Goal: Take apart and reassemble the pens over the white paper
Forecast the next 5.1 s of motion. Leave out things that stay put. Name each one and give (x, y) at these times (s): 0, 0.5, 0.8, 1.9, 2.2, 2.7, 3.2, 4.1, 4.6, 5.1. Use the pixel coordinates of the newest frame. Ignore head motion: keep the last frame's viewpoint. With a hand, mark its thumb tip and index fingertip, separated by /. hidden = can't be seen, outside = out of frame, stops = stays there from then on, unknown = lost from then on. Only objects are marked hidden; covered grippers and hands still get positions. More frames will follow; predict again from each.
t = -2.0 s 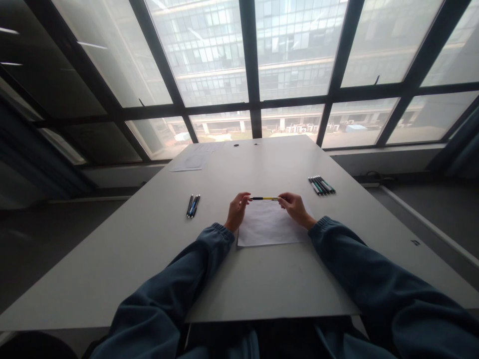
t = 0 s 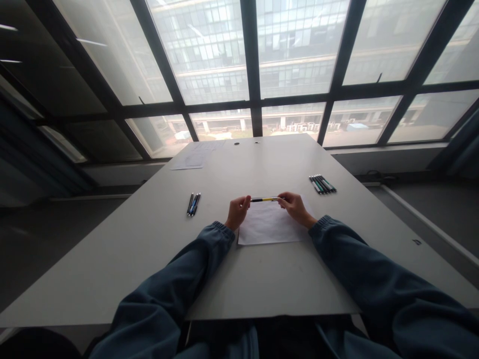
yellow pen with black grip: (266, 199) (266, 200) (267, 199) (268, 197) (270, 195) (270, 196) (277, 193) (272, 195) (270, 201) (270, 202)
thin ink refill: hidden hidden hidden hidden hidden hidden (257, 194) (256, 191) (258, 192) (264, 201)
left hand: (250, 196)/(248, 210) (251, 197)/(249, 212) (247, 195)/(252, 203) (250, 196)/(250, 200) (250, 196)/(250, 196) (254, 199)/(255, 197) (250, 196)/(250, 197) (249, 195)/(252, 197) (250, 195)/(253, 198) (259, 201)/(260, 204)
right hand: (277, 199)/(278, 200) (277, 199)/(278, 200) (278, 198)/(278, 199) (279, 197)/(279, 198) (280, 196)/(281, 198) (281, 196)/(281, 197) (288, 192)/(287, 192) (280, 195)/(281, 193) (279, 200)/(277, 198) (280, 201)/(278, 202)

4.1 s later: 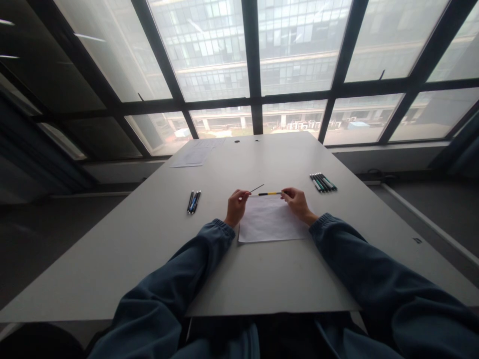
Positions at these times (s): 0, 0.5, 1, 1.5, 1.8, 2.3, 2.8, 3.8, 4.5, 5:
thin ink refill: (256, 188) (257, 190) (264, 199) (266, 203) (266, 204) (269, 204) stops
left hand: (249, 193)/(251, 195) (250, 193)/(252, 196) (259, 199)/(260, 202) (260, 204)/(260, 205) (260, 205)/(261, 205) (258, 206)/(258, 206) (254, 200)/(258, 200) (248, 195)/(251, 197) (257, 203)/(258, 199) (260, 210)/(259, 208)
right hand: (280, 193)/(281, 192) (279, 198)/(277, 196) (280, 200)/(278, 200) (278, 196)/(275, 196) (272, 205)/(271, 208) (281, 201)/(279, 204) (279, 205)/(277, 207) (279, 203)/(278, 206) (285, 193)/(280, 191) (278, 203)/(278, 206)

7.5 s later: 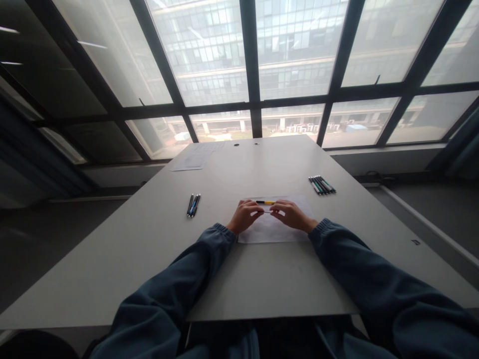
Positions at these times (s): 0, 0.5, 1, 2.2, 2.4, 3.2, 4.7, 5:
yellow pen with black grip: (268, 202) (268, 202) (272, 205) (276, 197) (276, 196) (278, 194) (279, 193) (276, 197)
thin ink refill: (266, 212) (260, 199) (257, 197) (256, 195) (253, 194) (258, 196) hidden hidden
left hand: (264, 212)/(264, 213) (256, 202)/(256, 202) (253, 200)/(253, 200) (252, 198)/(253, 200) (250, 197)/(250, 198) (250, 198)/(252, 198) (257, 210)/(258, 206) (255, 200)/(255, 201)
right hand: (272, 212)/(270, 213) (281, 203)/(277, 199) (279, 206)/(277, 206) (281, 201)/(280, 202) (281, 201)/(280, 202) (287, 196)/(284, 197) (282, 196)/(282, 197) (280, 199)/(280, 200)

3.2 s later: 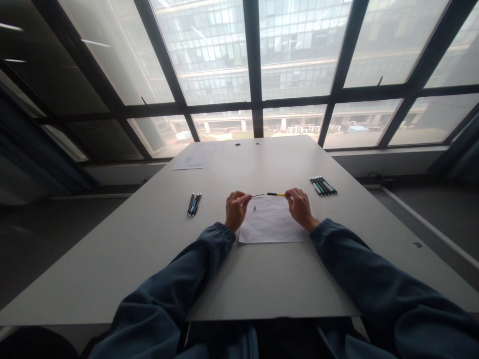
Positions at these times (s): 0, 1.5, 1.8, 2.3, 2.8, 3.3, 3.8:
yellow pen with black grip: (279, 194) (280, 193) (277, 197) (273, 201) stops
left hand: (251, 198)/(252, 197) (257, 209)/(259, 206) (255, 200)/(255, 201) (255, 199)/(254, 198) (257, 201)/(256, 200) stops
right hand: (288, 196)/(285, 197) (283, 197)/(282, 197) (281, 199)/(280, 200) (280, 203)/(279, 204) stops

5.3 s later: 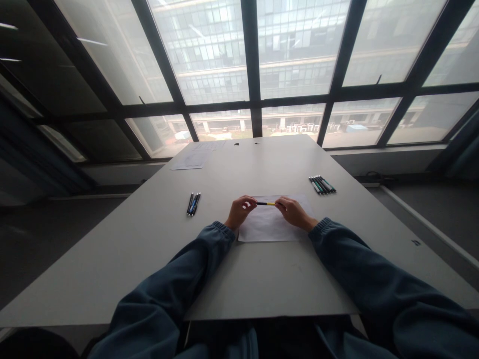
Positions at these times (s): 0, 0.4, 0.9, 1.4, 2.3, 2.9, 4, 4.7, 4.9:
left hand: (258, 205)/(258, 204) (258, 204)/(257, 203) (259, 205)/(258, 203) (259, 206)/(259, 204) (260, 207)/(260, 204) (260, 204)/(257, 200) (260, 205)/(259, 208) (257, 201)/(255, 215) (258, 202)/(254, 215)

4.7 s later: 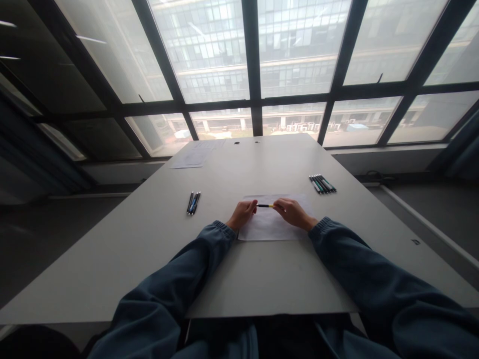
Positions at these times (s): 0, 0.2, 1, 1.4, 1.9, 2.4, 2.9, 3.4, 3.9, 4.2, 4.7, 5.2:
yellow pen with black grip: (269, 205) (270, 206) (270, 206) (270, 206) (268, 204) (263, 200) (295, 180) (309, 188) (308, 187) (308, 187) (310, 186) (313, 185)
small pen tip cone: (257, 205) (257, 205) (258, 205) (258, 206) (255, 203) (248, 199) (284, 169) (303, 180) (303, 179) (302, 179) (305, 178) (308, 178)
left hand: (257, 200)/(255, 215) (259, 201)/(254, 214) (259, 202)/(258, 213) (260, 205)/(258, 213) (256, 200)/(256, 210) (248, 195)/(249, 208) (246, 196)/(255, 205) (248, 196)/(256, 207) (248, 197)/(255, 208) stops
right hand: (274, 207)/(274, 209) (274, 207)/(274, 209) (273, 207)/(274, 209) (274, 207)/(274, 210) (274, 207)/(272, 201) (276, 205)/(273, 203) (300, 188)/(300, 186) (312, 194)/(314, 192) (312, 196)/(314, 197) (314, 196)/(316, 197) stops

